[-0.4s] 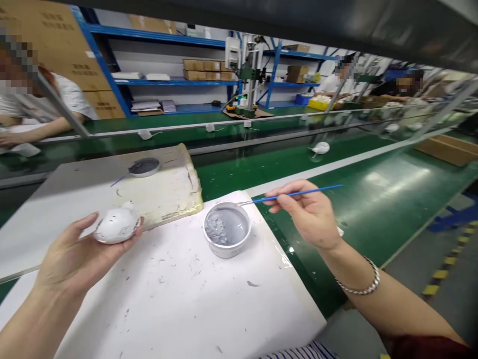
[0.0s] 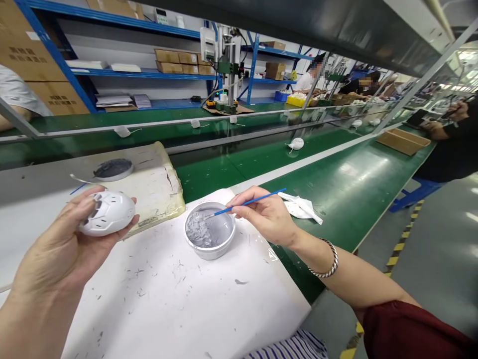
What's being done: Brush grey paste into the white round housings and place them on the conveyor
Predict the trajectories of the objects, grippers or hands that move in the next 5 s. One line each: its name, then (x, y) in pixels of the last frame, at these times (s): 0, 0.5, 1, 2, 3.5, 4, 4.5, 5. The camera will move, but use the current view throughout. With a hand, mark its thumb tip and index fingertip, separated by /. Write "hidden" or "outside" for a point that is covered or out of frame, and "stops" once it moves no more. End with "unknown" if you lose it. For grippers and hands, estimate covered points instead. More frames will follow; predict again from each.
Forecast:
blue-handled paintbrush: (245, 203) (240, 207) (238, 200) (242, 202) (210, 218) (224, 223) (294, 181) (323, 164)
white round housing: (108, 212) (112, 214) (114, 216) (117, 227) (122, 254) (132, 253) hidden hidden
right hand: (235, 209)/(232, 207) (229, 212)/(226, 212) (237, 197)/(239, 198) (242, 198)/(247, 202) (194, 228)/(202, 224) (208, 233)/(210, 231) (282, 181)/(291, 179) (324, 161)/(327, 164)

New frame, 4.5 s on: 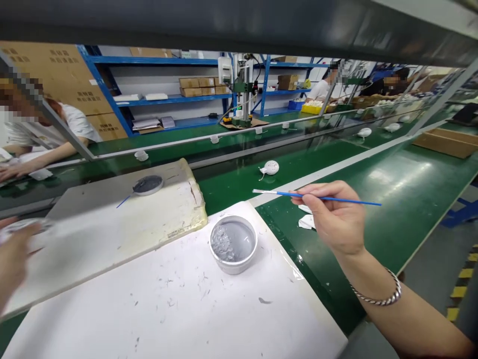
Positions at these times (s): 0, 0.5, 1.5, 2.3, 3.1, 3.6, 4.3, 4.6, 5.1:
blue-handled paintbrush: (317, 197) (347, 178) (296, 207) (257, 219) (258, 209) (260, 207) (241, 179) (215, 212) (225, 222)
white round housing: (271, 168) (271, 168) hidden hidden hidden (168, 245) (171, 254) (176, 255) (180, 254)
right hand: (303, 197)/(313, 196) (348, 175)/(351, 178) (290, 208)/(295, 206) (245, 224)/(245, 223) (264, 205)/(266, 207) (264, 203)/(267, 205) (250, 174)/(256, 176) (214, 205)/(221, 205) (218, 223)/(226, 220)

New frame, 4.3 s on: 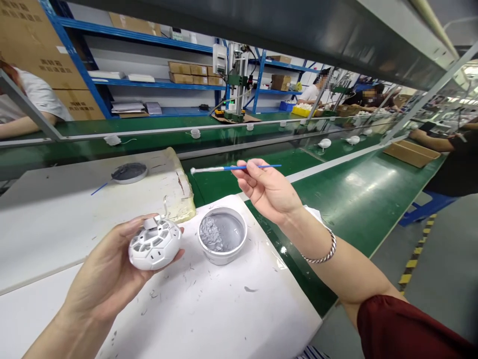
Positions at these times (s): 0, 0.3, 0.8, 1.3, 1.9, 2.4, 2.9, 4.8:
blue-handled paintbrush: (236, 168) (208, 199) (219, 210) (267, 180) (284, 193) hidden hidden (249, 205)
white round housing: (155, 244) (159, 246) (164, 245) (161, 242) (153, 244) outside outside hidden
left hand: (148, 223)/(159, 215) (148, 225)/(159, 216) (158, 240)/(159, 215) (155, 245)/(157, 210) (156, 242)/(150, 210) outside unknown
right hand: (245, 163)/(251, 166) (208, 192)/(215, 193) (210, 211)/(219, 208) (259, 181)/(266, 178) (277, 191)/(283, 190) unknown

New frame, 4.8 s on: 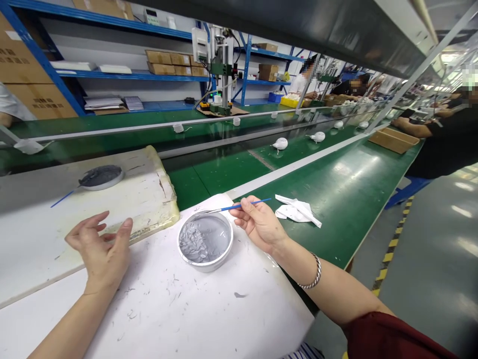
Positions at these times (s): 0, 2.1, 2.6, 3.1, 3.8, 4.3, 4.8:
blue-handled paintbrush: (234, 207) (240, 205) (236, 207) (251, 204) (330, 177) (319, 176) (264, 175)
white round housing: (281, 144) (281, 144) (281, 144) (281, 144) (271, 145) (250, 128) (76, 241)
right hand: (242, 200)/(244, 206) (250, 197)/(245, 201) (246, 199)/(245, 203) (265, 197)/(261, 201) (338, 174)/(338, 178) (325, 172)/(326, 176) (266, 167)/(270, 172)

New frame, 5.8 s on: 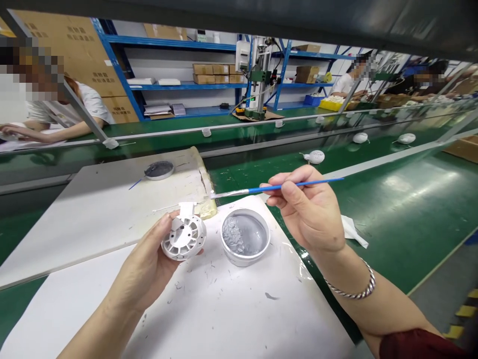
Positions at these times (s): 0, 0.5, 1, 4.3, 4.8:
blue-handled paintbrush: (276, 187) (263, 227) (267, 237) (278, 205) (283, 210)
white round housing: (184, 236) (188, 245) (189, 244) hidden hidden
white round housing: (316, 157) (316, 157) (316, 157) (316, 157) (248, 174)
left hand: (171, 216)/(187, 211) (178, 223)/(194, 216) (189, 240)/(195, 218) unknown
right hand: (285, 181)/(290, 183) (252, 229)/(263, 227) (246, 247)/(251, 244) (281, 200)/(284, 203) (286, 202)/(286, 210)

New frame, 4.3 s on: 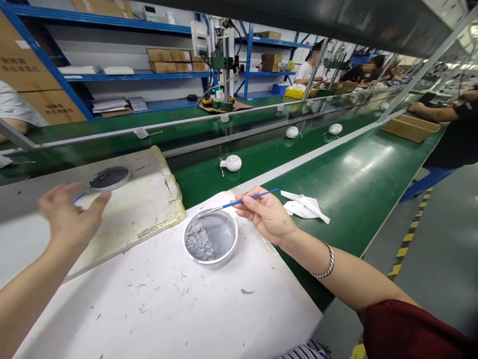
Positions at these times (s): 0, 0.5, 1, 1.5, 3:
blue-handled paintbrush: (240, 201) (249, 205) (248, 208) (250, 208) (244, 201)
white round housing: (232, 163) (237, 160) (196, 137) (84, 244) hidden
right hand: (243, 197)/(247, 198) (249, 197)/(253, 204) (249, 204)/(254, 206) (243, 209)/(249, 209) (245, 195)/(251, 196)

